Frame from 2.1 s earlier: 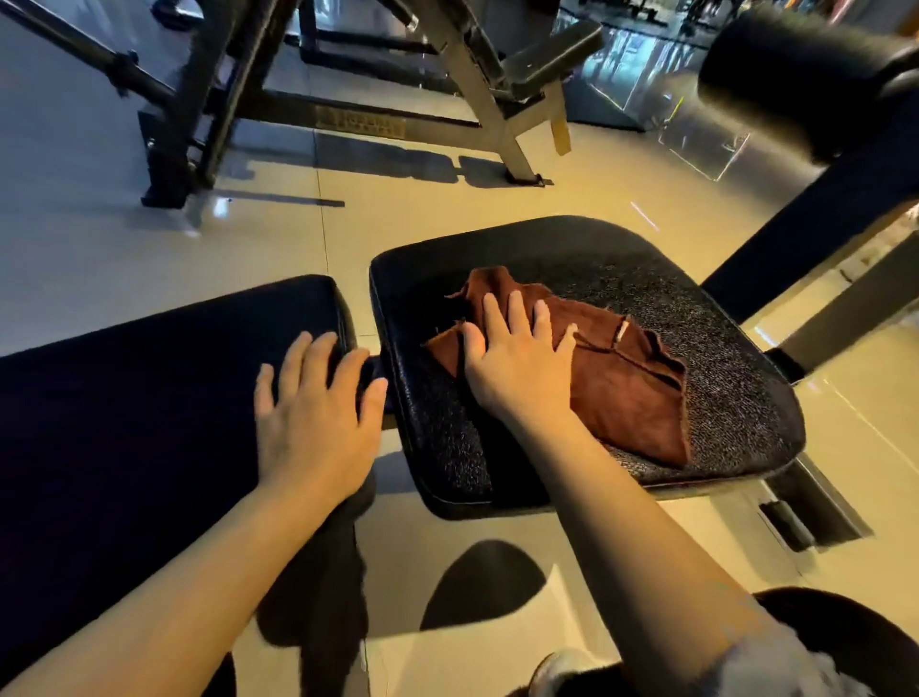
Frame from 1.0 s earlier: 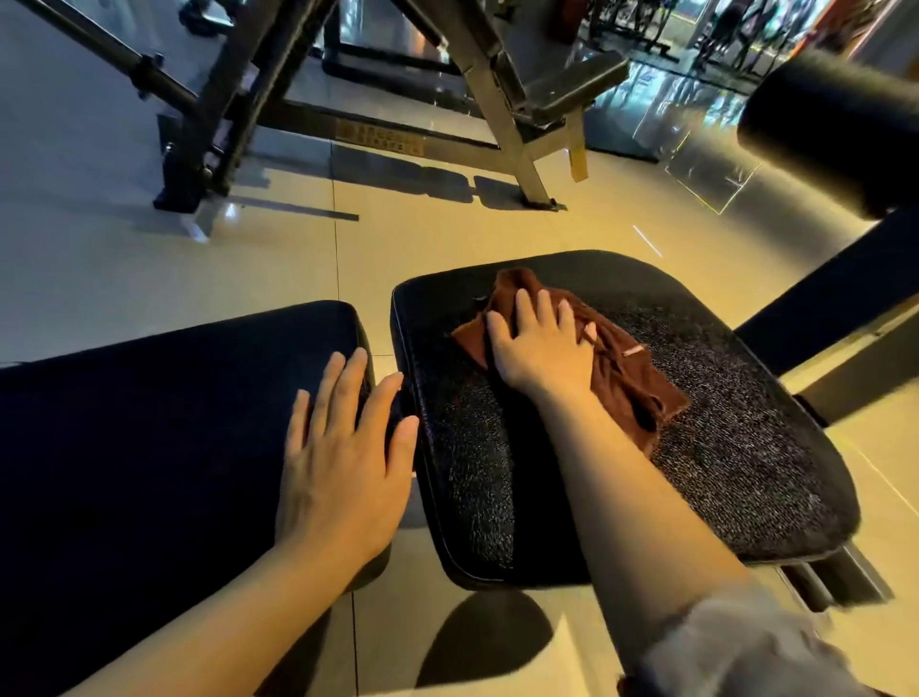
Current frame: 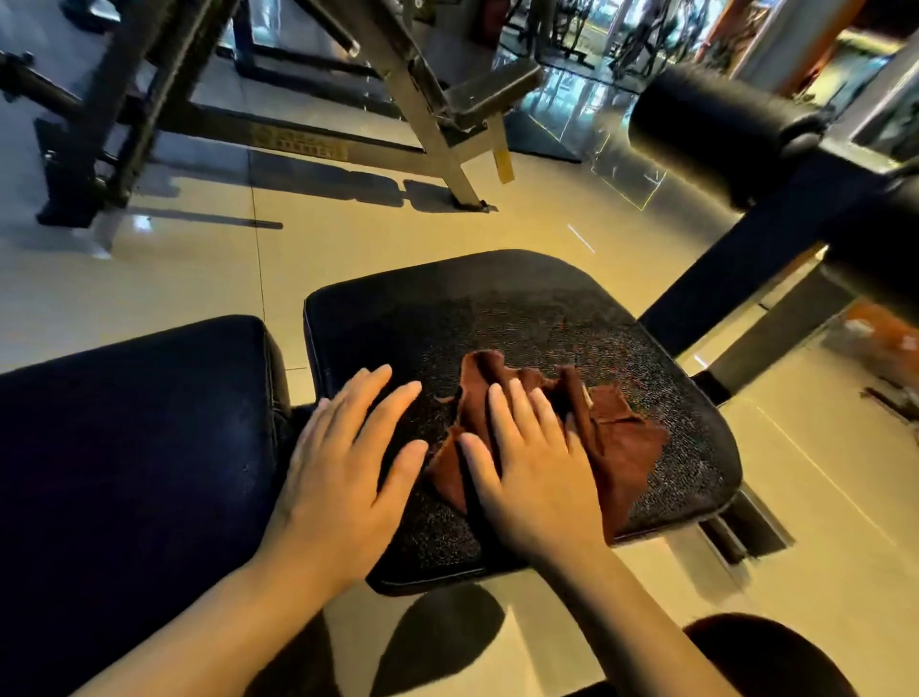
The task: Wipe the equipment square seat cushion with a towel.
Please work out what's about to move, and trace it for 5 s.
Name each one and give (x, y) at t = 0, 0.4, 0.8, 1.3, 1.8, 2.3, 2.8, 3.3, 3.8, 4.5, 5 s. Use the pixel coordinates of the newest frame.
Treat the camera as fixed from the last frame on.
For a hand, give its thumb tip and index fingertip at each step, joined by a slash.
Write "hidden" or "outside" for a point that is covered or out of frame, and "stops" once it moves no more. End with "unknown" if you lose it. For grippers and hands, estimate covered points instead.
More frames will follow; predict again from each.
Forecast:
reddish-brown towel: (553, 434) (575, 359) (579, 321) (620, 438) (601, 317) (631, 389) (658, 405) (531, 284) (491, 289) (420, 337) (508, 500)
left hand: (417, 437)/(415, 375) (429, 436)/(430, 379) (429, 432)/(434, 389) (440, 435)/(439, 393) (456, 406)/(447, 378) (446, 403)/(436, 372) (447, 398)/(416, 348) (431, 382)/(425, 351) (401, 386)/(401, 339) (281, 298)/(297, 266) (296, 411)/(338, 419)
right hand: (466, 431)/(492, 374) (506, 337)/(532, 311) (513, 302)/(540, 285) (562, 437)/(561, 381) (566, 304)/(575, 282) (564, 380)/(574, 341) (599, 380)/(616, 345) (444, 270)/(475, 250) (424, 280)/(446, 251) (298, 364)/(308, 309) (436, 524)/(447, 479)

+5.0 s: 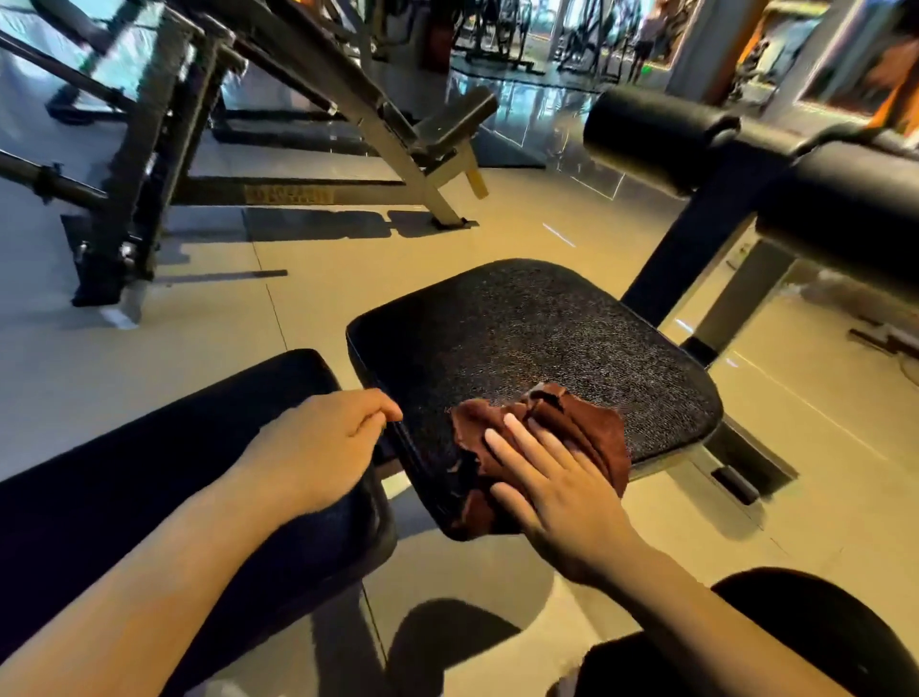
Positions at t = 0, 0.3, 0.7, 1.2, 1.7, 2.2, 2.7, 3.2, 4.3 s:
reddish-brown towel: (541, 451) (648, 399) (569, 461) (568, 503) outside outside outside (506, 568) (581, 487)
left hand: (380, 402)/(407, 407) (436, 416)/(456, 406) (500, 491)/(497, 461) (507, 508)/(514, 498) (543, 618)/(565, 634) (522, 634)/(525, 636) (479, 693)/outside (436, 551)/(433, 533) (509, 460)/(536, 435)
right hand: (492, 474)/(489, 448) (595, 384)/(603, 361) (490, 472)/(482, 424) (526, 482)/(505, 475) outside/(546, 632) (492, 646)/(487, 633) outside/(488, 688) (626, 519)/(611, 504) (609, 454)/(644, 470)

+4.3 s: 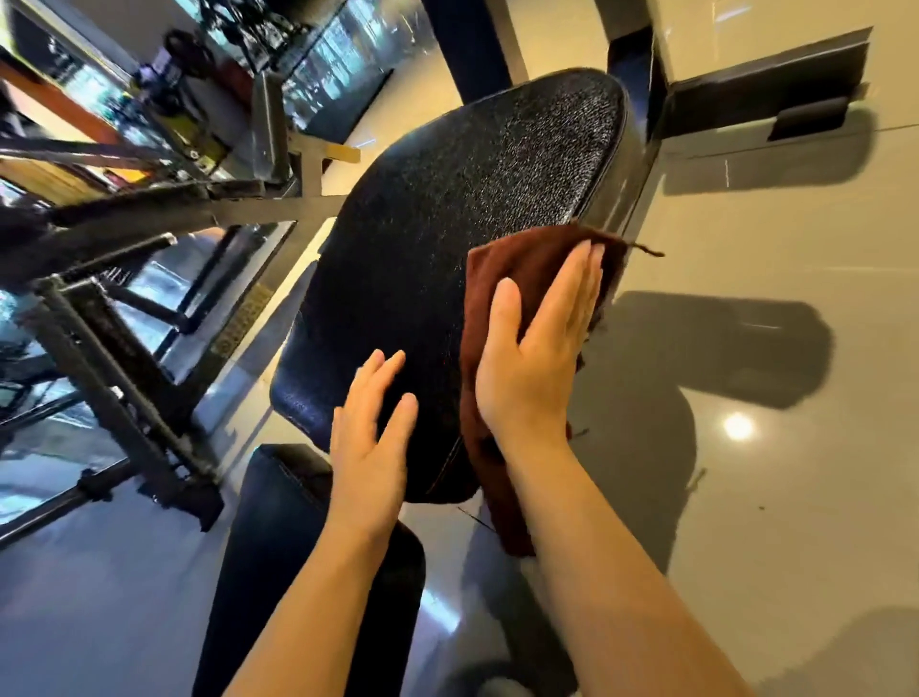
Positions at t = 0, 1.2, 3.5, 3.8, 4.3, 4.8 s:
reddish-brown towel: (528, 338) (560, 275) (533, 309) (540, 389) (582, 280) (495, 423)
left hand: (418, 394)/(415, 346) (419, 370)/(420, 335) (391, 371)/(433, 346) (374, 370)/(425, 348) (355, 376)/(426, 355) (359, 367)/(428, 351)
right hand: (509, 282)/(584, 249) (563, 233)/(617, 210) (517, 282)/(577, 243) (478, 348)/(552, 307) (553, 214)/(622, 186) (450, 393)/(521, 343)

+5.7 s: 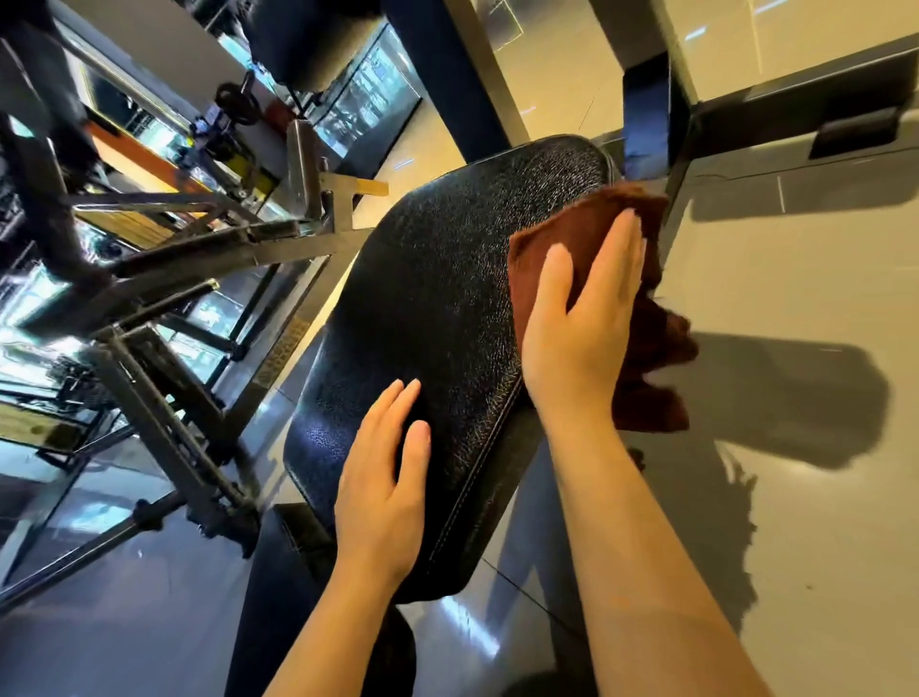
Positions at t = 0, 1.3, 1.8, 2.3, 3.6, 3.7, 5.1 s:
reddish-brown towel: (600, 295) hidden (619, 298) (606, 245) (612, 291) (631, 305) (563, 456)

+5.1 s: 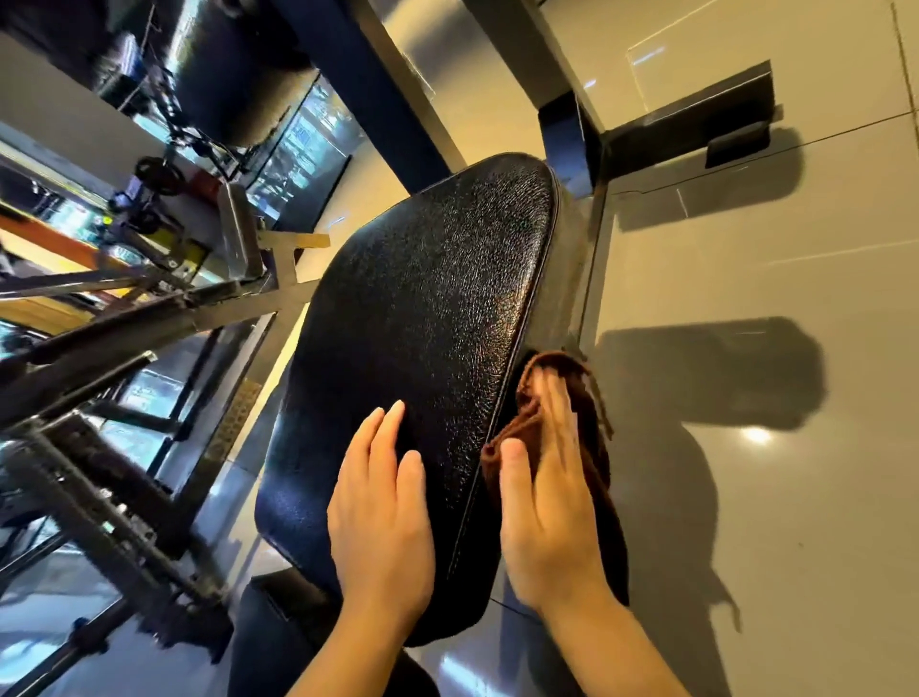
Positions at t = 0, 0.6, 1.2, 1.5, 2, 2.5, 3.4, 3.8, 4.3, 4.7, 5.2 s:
reddish-brown towel: (563, 446) (625, 410) (619, 430) (597, 303) (595, 313) (589, 273) (642, 299) (510, 603) (606, 471) (525, 514) (554, 595)
left hand: (407, 461)/(403, 398) (411, 458)/(410, 401) (412, 456)/(409, 396) (412, 455)/(408, 395) (412, 455)/(402, 393) (412, 453)/(403, 394) (408, 440)/(396, 387) stops
right hand: (511, 440)/(530, 372) (541, 388)/(570, 327) (517, 407)/(540, 345) (557, 328)/(576, 272) (557, 313)/(576, 269) (566, 265)/(581, 226) (559, 291)/(575, 255) (485, 587)/(525, 510) (499, 497)/(536, 424) (501, 476)/(533, 406) (463, 600)/(498, 509)

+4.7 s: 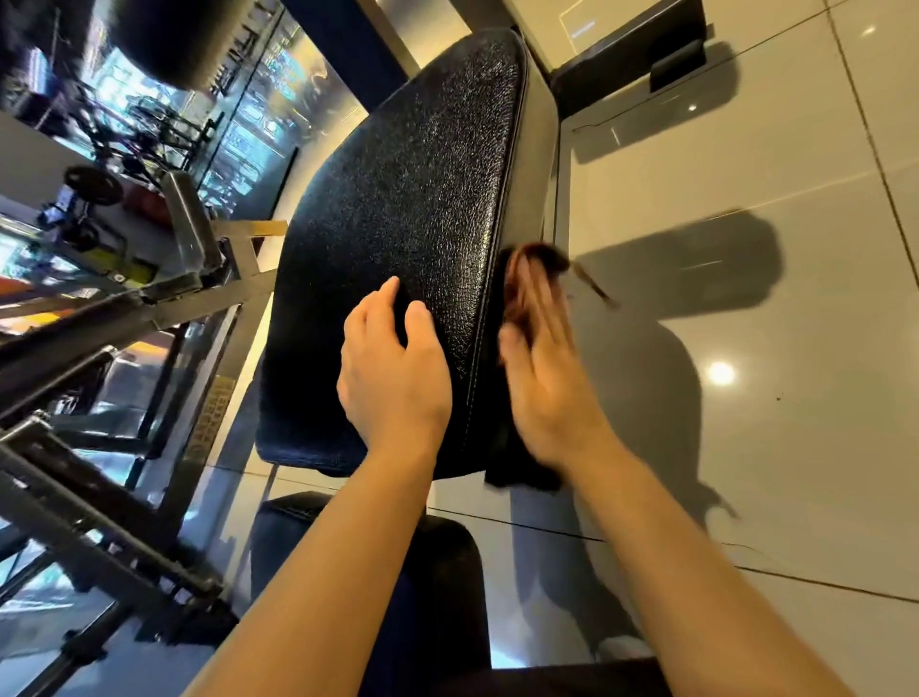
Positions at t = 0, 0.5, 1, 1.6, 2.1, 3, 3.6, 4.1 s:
reddish-brown towel: (531, 352) (570, 400) (615, 268) (613, 162) (553, 110) (615, 202) (542, 166) (528, 493)
left hand: (407, 298)/(389, 268) (408, 300)/(389, 266) (412, 304)/(390, 267) (417, 301)/(391, 274) (420, 295)/(403, 263) (782, 442)/(618, 371) (624, 457)/(617, 414) (353, 538)/(358, 521)
right hand: (504, 315)/(526, 250) (485, 419)/(506, 340) (505, 315)/(524, 249) (532, 121)/(545, 89) (540, 71)/(520, 77) outside/(522, 106) unknown

